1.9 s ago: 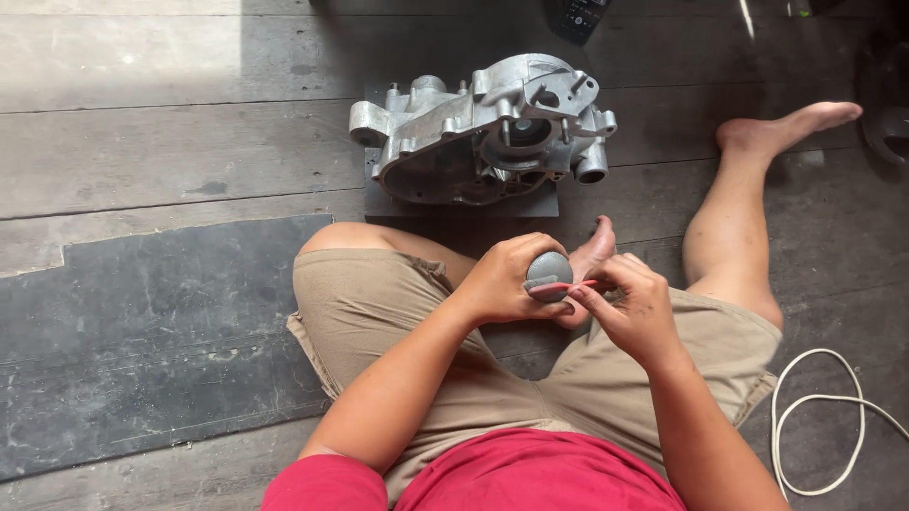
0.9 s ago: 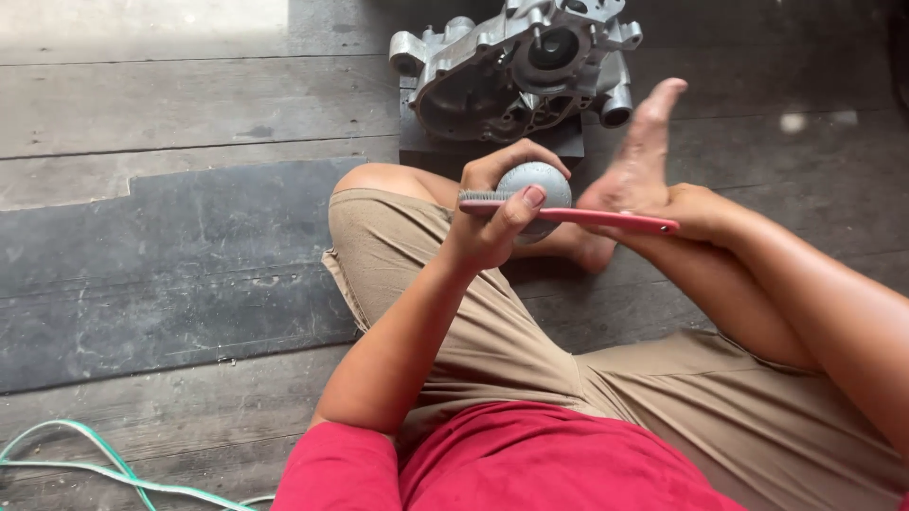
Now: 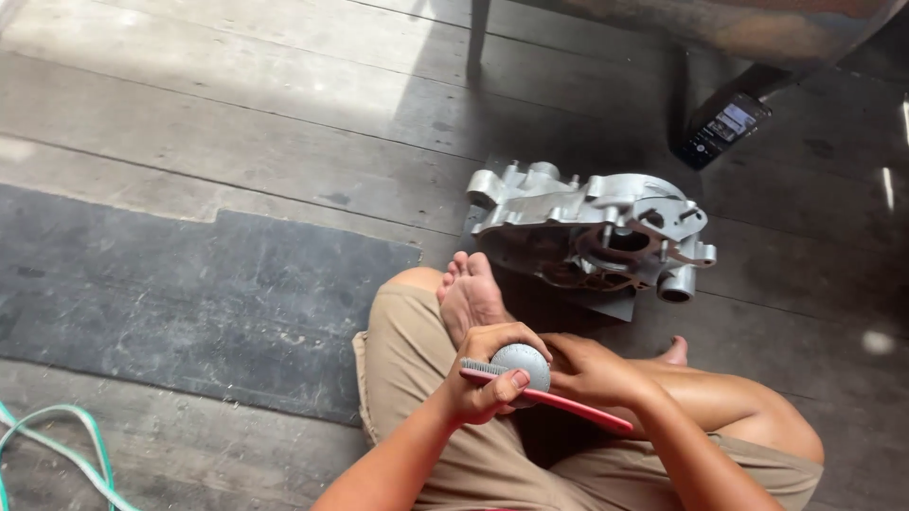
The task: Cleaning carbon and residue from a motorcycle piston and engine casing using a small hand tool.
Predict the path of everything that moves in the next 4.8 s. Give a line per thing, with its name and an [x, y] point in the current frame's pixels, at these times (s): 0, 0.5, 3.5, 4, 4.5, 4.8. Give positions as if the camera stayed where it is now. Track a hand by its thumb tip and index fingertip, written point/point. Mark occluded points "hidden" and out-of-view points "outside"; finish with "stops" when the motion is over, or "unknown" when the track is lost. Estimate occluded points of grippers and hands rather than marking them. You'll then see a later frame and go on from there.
gray metal piston: [521, 370] [572, 258] [600, 294] [596, 292] [597, 302] [612, 294]
small red-handled wire brush: [547, 399] [591, 272] [635, 284] [634, 280] [635, 292] [658, 286]
left hand: [520, 388]/[542, 365] [584, 266]/[579, 254] unknown
right hand: [547, 377]/[542, 353] [608, 281]/[600, 279] [594, 313]/[607, 286] [593, 312]/[604, 280] [591, 324]/[602, 286] [595, 330]/[612, 279]

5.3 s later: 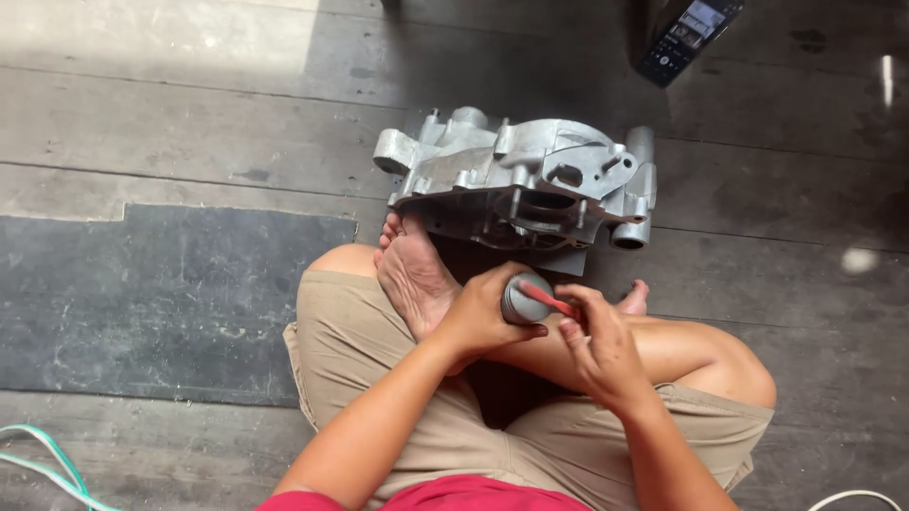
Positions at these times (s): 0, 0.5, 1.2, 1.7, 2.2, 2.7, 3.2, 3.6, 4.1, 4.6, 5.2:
gray metal piston: [525, 298] [533, 316] [532, 309] [532, 314] stops
small red-handled wire brush: [558, 304] [569, 298] [556, 323] [559, 319] [568, 299] [564, 311] [567, 309] [566, 302] [571, 304] [562, 321] [567, 304]
left hand: [542, 340]/[535, 282] [546, 347]/[544, 295] [549, 347]/[541, 295] [549, 350]/[545, 302] stops
right hand: [553, 326]/[549, 295] [577, 312]/[578, 311] [574, 316]/[577, 320] [576, 310]/[577, 310] [575, 309]/[575, 313] [570, 320]/[576, 324] [575, 318]/[581, 318] [574, 313]/[578, 317] [576, 318]/[582, 316] [570, 322]/[575, 325] [576, 311]/[582, 316]

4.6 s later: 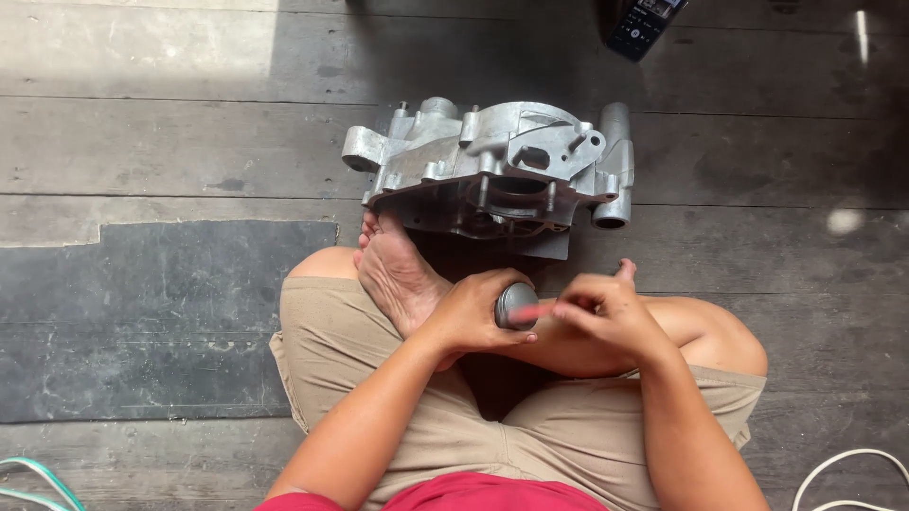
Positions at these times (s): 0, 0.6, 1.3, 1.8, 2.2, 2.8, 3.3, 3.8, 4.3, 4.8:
small red-handled wire brush: [547, 309] [551, 293] [553, 291] [563, 283] [585, 238] [620, 207] [587, 215] [584, 212] [604, 205] [604, 203]
right hand: [555, 310]/[559, 313] [560, 299]/[566, 303] [559, 299]/[563, 302] [570, 297]/[574, 300] [586, 244]/[593, 248] [622, 211]/[629, 209] [605, 217]/[609, 215] [603, 209]/[610, 206] stops

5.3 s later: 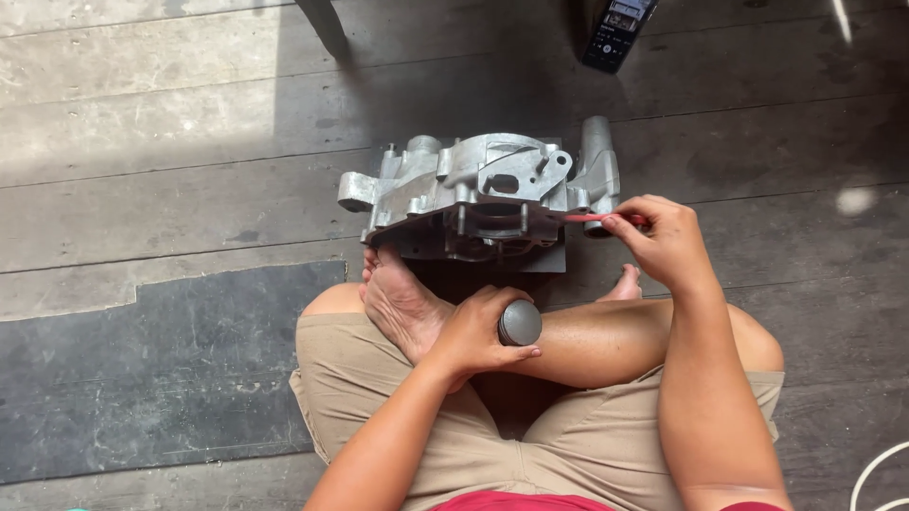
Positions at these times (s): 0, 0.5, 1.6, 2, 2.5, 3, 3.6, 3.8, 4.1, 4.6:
small red-handled wire brush: [591, 217] [549, 236] [522, 250] [485, 260] [488, 256] [500, 242] [530, 243] [514, 240] [543, 233] [537, 233]
right hand: [599, 227]/[606, 226] [569, 240]/[576, 232] [534, 277]/[539, 271] [490, 280]/[494, 273] [500, 283]/[503, 274] [511, 258]/[512, 254] [542, 255]/[545, 255] [527, 249]/[531, 248] [556, 240]/[565, 239] [553, 239]/[559, 239]

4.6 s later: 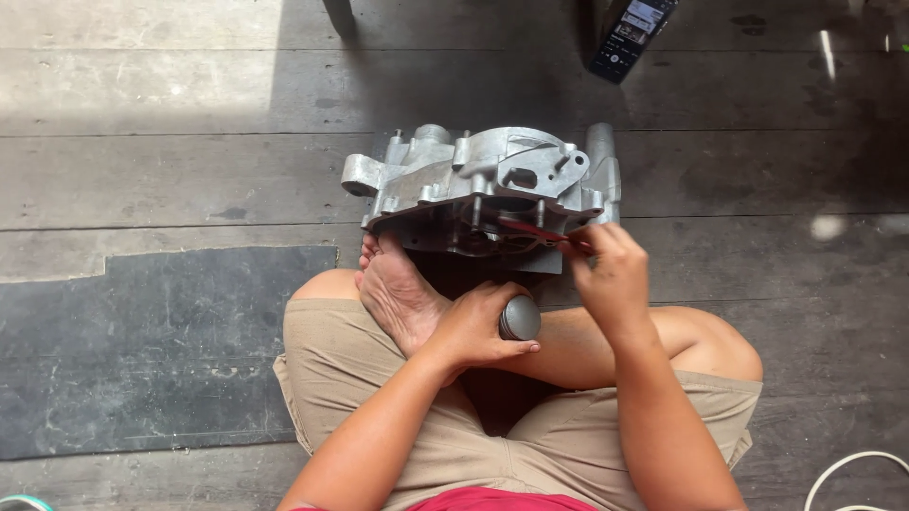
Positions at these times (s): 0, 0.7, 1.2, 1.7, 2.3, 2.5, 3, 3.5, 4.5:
small red-handled wire brush: [548, 236] [546, 317] [547, 312] [554, 296] [547, 323] [548, 322] [555, 303] [555, 299] [544, 324]
right hand: [564, 243]/[570, 243] [569, 311]/[569, 310] [567, 308]/[571, 315] [569, 305]/[570, 309] [565, 311]/[570, 313] [566, 311]/[572, 317] [568, 304]/[570, 311] [565, 309]/[569, 316] [559, 308]/[565, 316]

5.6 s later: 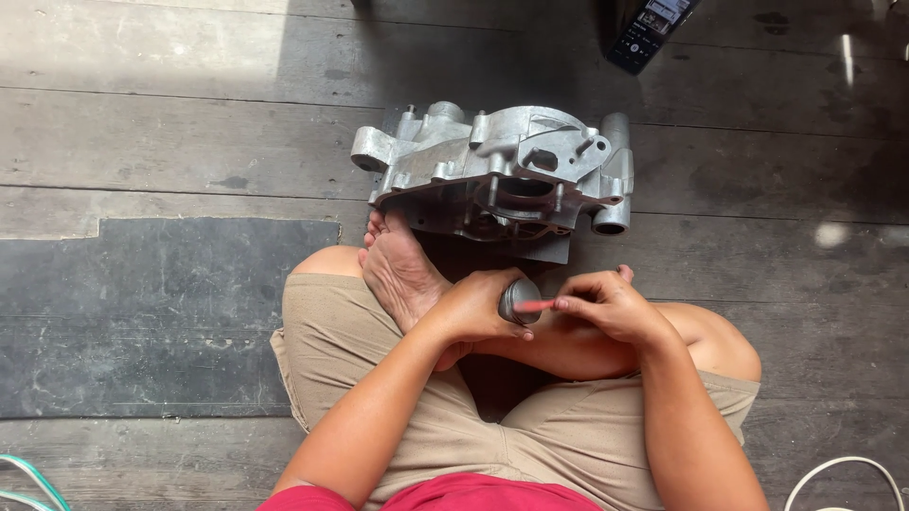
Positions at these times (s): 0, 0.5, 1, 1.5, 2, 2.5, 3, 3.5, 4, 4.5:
gray metal piston: [520, 301] [519, 299] [520, 296] [516, 289] [512, 282] [517, 287] stops
small red-handled wire brush: [548, 304] [556, 281] [549, 309] [560, 281] [562, 275] [544, 305] [553, 276] [554, 280] [545, 290] [547, 293]
left hand: [530, 338]/[527, 290] [531, 337]/[526, 289] [534, 333]/[528, 285] [535, 322]/[525, 272] stops

